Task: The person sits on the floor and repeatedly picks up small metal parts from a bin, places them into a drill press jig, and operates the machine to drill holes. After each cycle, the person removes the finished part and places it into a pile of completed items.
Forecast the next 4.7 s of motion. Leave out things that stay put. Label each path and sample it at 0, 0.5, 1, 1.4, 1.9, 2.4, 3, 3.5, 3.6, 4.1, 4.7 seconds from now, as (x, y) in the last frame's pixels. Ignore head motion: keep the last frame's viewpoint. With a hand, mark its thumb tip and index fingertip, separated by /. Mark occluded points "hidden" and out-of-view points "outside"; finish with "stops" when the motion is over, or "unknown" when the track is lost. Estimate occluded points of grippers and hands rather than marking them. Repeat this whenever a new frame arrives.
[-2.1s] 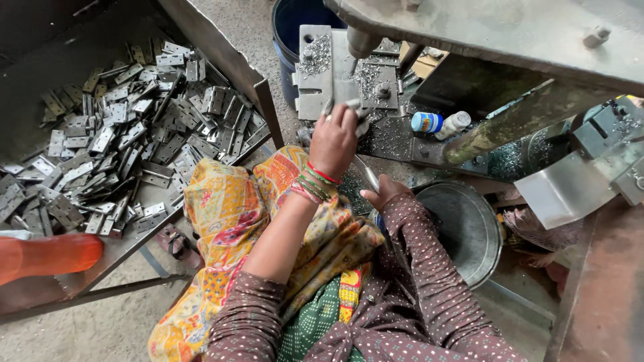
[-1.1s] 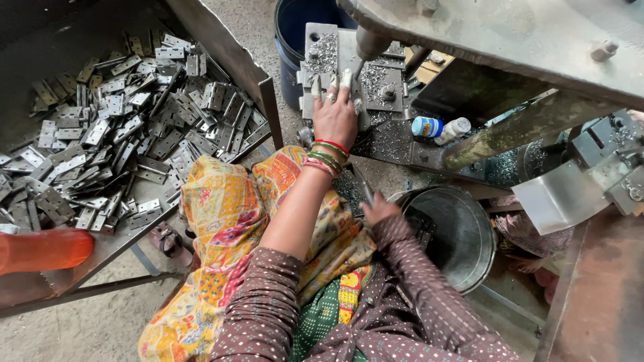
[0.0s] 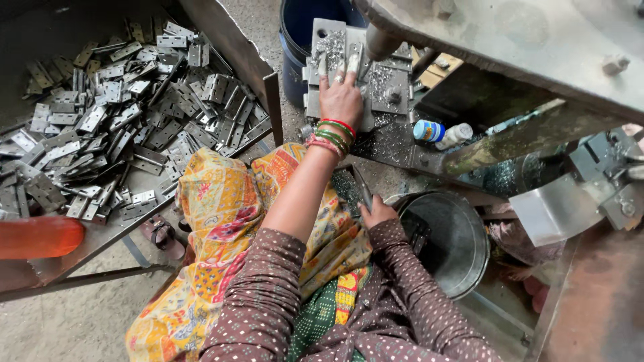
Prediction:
metal drill press lever: (364, 192) (372, 175) (370, 168) (366, 169) (365, 170) (365, 177) (358, 181) stops
steel hinge: (355, 60) (340, 63) stops
steel hinge: hidden hidden hidden (67, 143) (85, 144) (210, 94) (323, 96) (322, 92) (315, 93) (327, 96) (327, 99)
left hand: (354, 93)/(352, 95) (188, 108)/(178, 96) (82, 133)/(36, 117) (86, 145)/(75, 133) (100, 143)/(99, 137) (230, 115)/(212, 91) (323, 110)/(323, 102) (317, 108)/(319, 96) (311, 106)/(312, 90) (314, 118)/(313, 87) (311, 114)/(307, 84)
right hand: (361, 205)/(375, 201) (370, 191)/(390, 191) (370, 186)/(387, 188) (366, 185)/(385, 188) (364, 187)/(383, 189) (362, 190)/(379, 187) (351, 197)/(370, 193) stops

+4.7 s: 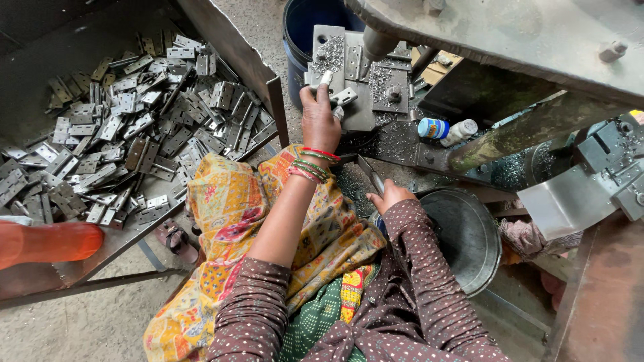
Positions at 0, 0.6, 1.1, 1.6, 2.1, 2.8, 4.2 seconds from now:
metal drill press lever: (374, 179) (374, 180) (376, 180) (383, 203) (383, 203) (383, 203) (366, 196)
steel hinge: (343, 98) (343, 98) (344, 116) (392, 166) (394, 172) (376, 158) (347, 84)
left hand: (327, 113)/(323, 83) (329, 117)/(333, 84) (340, 126)/(345, 110) (374, 178)/(375, 156) (379, 182)/(374, 160) (365, 167)/(364, 146) (351, 113)/(348, 109)
right hand: (368, 195)/(389, 193) (369, 196)/(388, 192) (370, 188)/(384, 173) (398, 174)/(394, 166) (401, 177)/(394, 169) (402, 175)/(393, 170) (358, 207)/(375, 203)

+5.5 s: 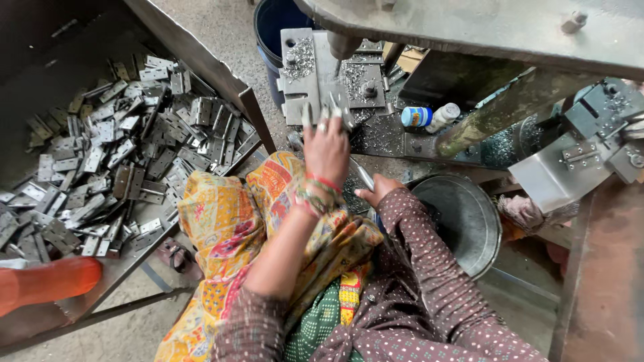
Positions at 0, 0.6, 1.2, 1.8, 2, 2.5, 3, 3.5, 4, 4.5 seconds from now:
metal drill press lever: (364, 177) (364, 177) (364, 180) (362, 190) (361, 187) (362, 188) (369, 164) (368, 165) (375, 197) (375, 197)
steel hinge: (340, 109) (338, 102) (328, 84) (328, 74) (328, 73) (329, 64) (316, 59) stops
steel hinge: hidden hidden hidden hidden hidden hidden hidden (122, 173) (347, 165) (368, 169)
left hand: (343, 137)/(338, 140) (337, 125)/(336, 105) (331, 101)/(325, 89) (332, 96)/(329, 94) (332, 105)/(330, 105) (333, 98)/(332, 100) (119, 153)/(103, 144) (129, 173)/(130, 162) (334, 170)/(330, 152) (355, 173)/(350, 157)
right hand: (357, 193)/(377, 187) (356, 193)/(376, 186) (359, 197)/(375, 194) (361, 201)/(374, 198) (357, 199)/(372, 195) (360, 199)/(374, 195) (370, 181)/(390, 178) (369, 181)/(387, 179) (370, 186)/(372, 160) (378, 180)/(377, 161)

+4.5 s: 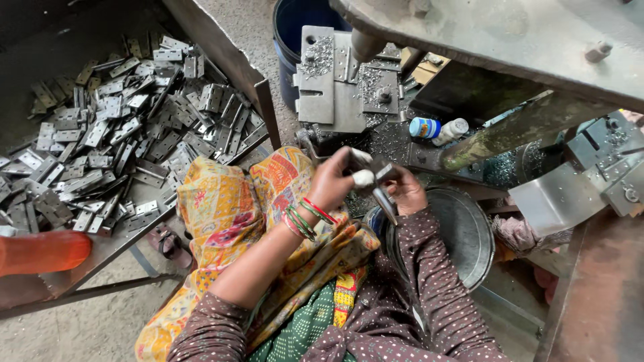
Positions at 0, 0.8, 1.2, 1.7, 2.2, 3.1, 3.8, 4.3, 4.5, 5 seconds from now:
metal drill press lever: (384, 204) (369, 178) (369, 179) (362, 189) (363, 190) (360, 193) (369, 182) (365, 179) (366, 180) (361, 190)
steel hinge: (380, 172) (352, 122) (344, 87) (345, 84) (344, 76) (345, 61) hidden hidden hidden hidden
steel hinge: hidden hidden hidden hidden hidden hidden (356, 120) (348, 102) (348, 103) (344, 88)
left hand: (369, 175)/(366, 158) (351, 145)/(347, 127) (343, 111)/(342, 105) (345, 112)/(343, 109) (345, 105)/(344, 106) (341, 93)/(340, 95) (349, 130)/(349, 123) (338, 117)/(334, 106) (347, 127)/(343, 111) (342, 116)/(340, 113)
right hand: (388, 184)/(389, 166) (369, 187)/(376, 173) (365, 189)/(379, 174) (356, 206)/(373, 192) (357, 205)/(375, 194) (358, 205)/(370, 194) (361, 189)/(376, 172) (360, 193)/(375, 177) (361, 194)/(377, 179) (355, 209)/(369, 195)

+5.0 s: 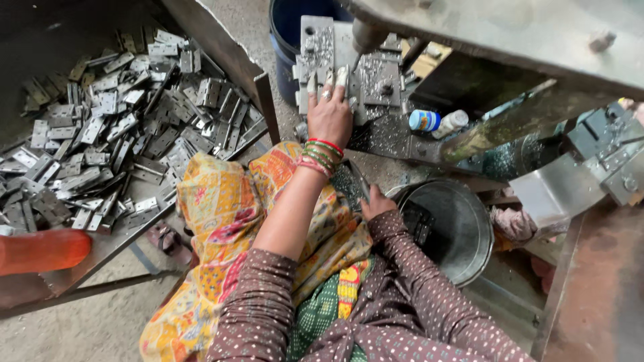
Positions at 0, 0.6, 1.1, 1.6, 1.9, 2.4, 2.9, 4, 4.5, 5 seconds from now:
metal drill press lever: (362, 184) (366, 184) (380, 171) (383, 159) (392, 146) (388, 150) (375, 167) (371, 171) (371, 172) (374, 167)
steel hinge: (345, 81) (347, 71) (357, 44) (350, 33) (350, 33) (350, 33) (350, 33) (350, 33) (350, 33) hidden
steel hinge: hidden hidden hidden hidden hidden (112, 132) (332, 80) (351, 64) (351, 53) hidden
left hand: (344, 110)/(342, 106) (347, 100)/(344, 97) (359, 64)/(357, 59) (307, 67)/(307, 59) (61, 126)/(68, 123) (98, 142)/(90, 127) (334, 97)/(328, 86) (353, 84)/(351, 82) (352, 82)/(350, 81) (355, 124)/(351, 122)
right hand: (356, 203)/(370, 189) (359, 198)/(376, 186) (374, 186)/(390, 180) (374, 179)/(392, 174) (386, 165)/(405, 162) (382, 169)/(401, 160) (370, 184)/(389, 177) (368, 189)/(384, 182) (367, 188)/(385, 179) (367, 184)/(388, 177)

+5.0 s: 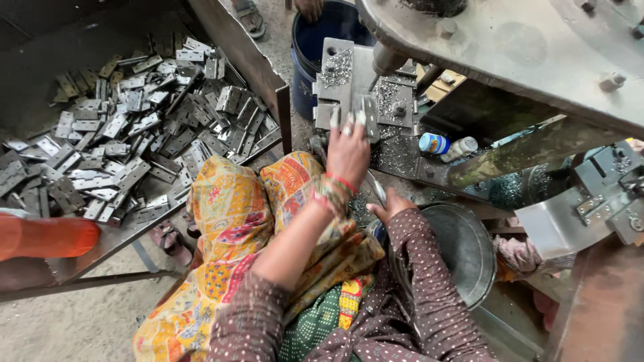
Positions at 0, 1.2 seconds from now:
left hand: (361, 146)/(357, 144) (371, 119)/(360, 105)

